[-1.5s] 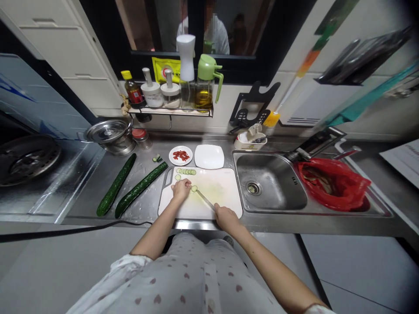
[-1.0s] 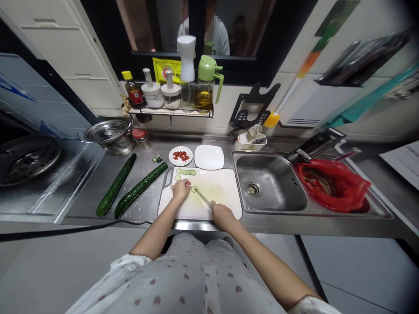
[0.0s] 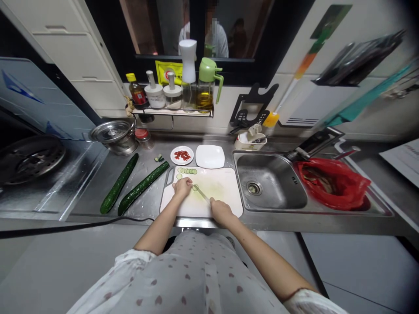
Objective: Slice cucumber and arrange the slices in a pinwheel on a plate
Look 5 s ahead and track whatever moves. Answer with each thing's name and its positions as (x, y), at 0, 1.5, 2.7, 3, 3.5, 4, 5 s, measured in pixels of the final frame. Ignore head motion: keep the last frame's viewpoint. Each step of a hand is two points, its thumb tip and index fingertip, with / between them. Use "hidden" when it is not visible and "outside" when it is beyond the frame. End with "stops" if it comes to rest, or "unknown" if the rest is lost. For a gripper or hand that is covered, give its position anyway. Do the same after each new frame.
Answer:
kitchen knife: (205, 197) (218, 192) (218, 192) (218, 191) (217, 191) (210, 200) (206, 202)
cucumber slice: (195, 188) (194, 186) hidden hidden (179, 179) stops
cucumber slice: hidden hidden (195, 171) (196, 170) (196, 185) (195, 189) (195, 189)
left hand: (192, 185)/(192, 183) (193, 184)/(192, 184) (194, 172)/(195, 168) (194, 171)/(196, 169) (194, 185)/(193, 183) (191, 188)/(190, 188) (189, 187)/(192, 186)
right hand: (217, 207)/(212, 204) (223, 201)/(224, 201) (222, 200)/(223, 200) (223, 200)/(223, 200) (223, 200)/(222, 200) (219, 209)/(218, 209) (216, 214)/(212, 211)

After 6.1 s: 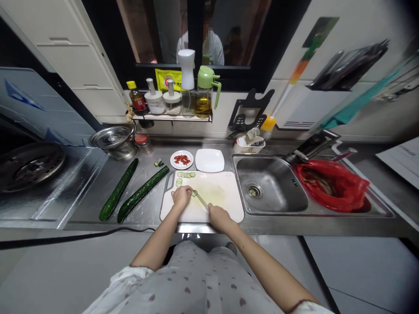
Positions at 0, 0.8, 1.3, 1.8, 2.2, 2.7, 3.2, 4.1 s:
kitchen knife: (204, 203) (204, 203) (205, 200) (206, 199) (207, 200) (216, 199) (219, 195) (219, 193)
cucumber slice: (194, 193) (195, 192) (194, 193) (194, 193) (194, 193) (195, 193) (195, 193) (179, 186)
left hand: (189, 191)/(193, 191) (189, 191)/(193, 191) (190, 191)/(192, 191) (190, 191)/(193, 191) (189, 191)/(193, 191) (191, 191)/(191, 187) (193, 192)/(193, 191) (175, 186)/(177, 185)
right hand: (213, 213)/(209, 210) (213, 214)/(210, 210) (216, 209)/(211, 207) (218, 205)/(213, 204) (220, 208)/(215, 206) (225, 209)/(224, 207) (226, 204)/(226, 202) (226, 204)/(226, 202)

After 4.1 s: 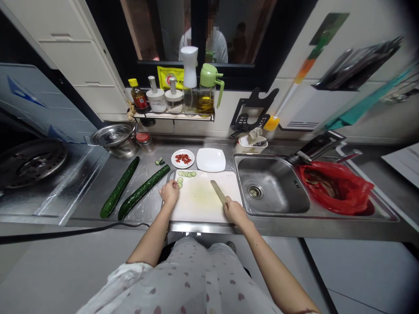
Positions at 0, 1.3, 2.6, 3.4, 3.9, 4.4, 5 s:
kitchen knife: (219, 194) (220, 193) (219, 195) (209, 205) (209, 205) (207, 203) (207, 201)
cucumber slice: hidden (194, 174) (198, 192) stops
left hand: (175, 185)/(177, 184) (194, 175)/(193, 172) (194, 189)/(196, 188) stops
right hand: (227, 204)/(226, 202) (226, 204)/(226, 203) (226, 205)/(225, 203) (219, 217)/(216, 214) (218, 217)/(215, 214) (217, 215)/(214, 211) (218, 212)/(213, 208)

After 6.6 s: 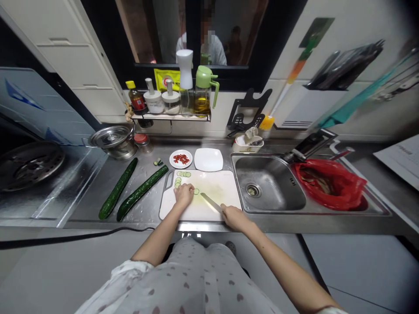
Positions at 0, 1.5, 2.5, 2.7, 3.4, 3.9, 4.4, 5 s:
kitchen knife: (213, 204) (217, 191) (217, 191) (217, 191) (209, 204) (207, 204) stops
cucumber slice: (196, 191) (178, 187) (177, 185) (177, 185) (177, 185) (177, 185) (177, 185) hidden
cucumber slice: hidden hidden (193, 178) (197, 189) stops
left hand: (192, 189)/(194, 190) (177, 185)/(176, 182) (189, 178)/(191, 177) (194, 188)/(194, 187) (190, 189)/(194, 190) stops
right hand: (224, 213)/(223, 211) (223, 202)/(223, 201) (223, 202)/(223, 201) (223, 202)/(222, 201) (217, 213)/(217, 213) (217, 215)/(215, 213) (217, 216)/(213, 212) (215, 212)/(211, 210)

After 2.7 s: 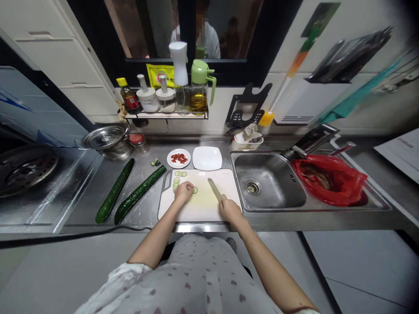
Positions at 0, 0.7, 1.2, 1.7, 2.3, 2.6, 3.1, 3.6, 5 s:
kitchen knife: (216, 191) (207, 205) (206, 205) (205, 204) (204, 203) (204, 203) (203, 202) (204, 202) (209, 204)
right hand: (222, 202)/(221, 201) (216, 214)/(216, 214) (216, 217)/(214, 214) (216, 217)/(213, 213) (214, 214)/(210, 210) (214, 213)/(210, 210) (214, 213)/(210, 209) (215, 213)/(210, 209) (221, 214)/(218, 212)

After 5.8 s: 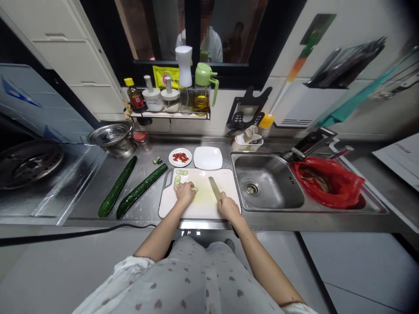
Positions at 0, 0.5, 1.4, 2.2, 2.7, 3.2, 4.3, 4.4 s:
kitchen knife: (216, 191) (215, 190) (216, 191) (214, 190) (214, 189) (212, 189) (206, 205) (206, 205)
cucumber slice: (196, 189) (196, 190) (177, 190) hidden hidden hidden hidden hidden
cucumber slice: hidden hidden hidden (185, 172) (191, 179) (196, 192) stops
left hand: (194, 189)/(194, 188) (195, 189)/(194, 189) (174, 189)/(173, 189) (185, 172)/(185, 170) (187, 180)/(189, 177) (193, 191)/(195, 190) stops
right hand: (222, 201)/(221, 198) (221, 201)/(220, 198) (221, 201)/(220, 198) (220, 202)/(219, 198) (219, 200)/(218, 196) (219, 200)/(218, 197) (215, 214)/(215, 213) (215, 214)/(215, 213)

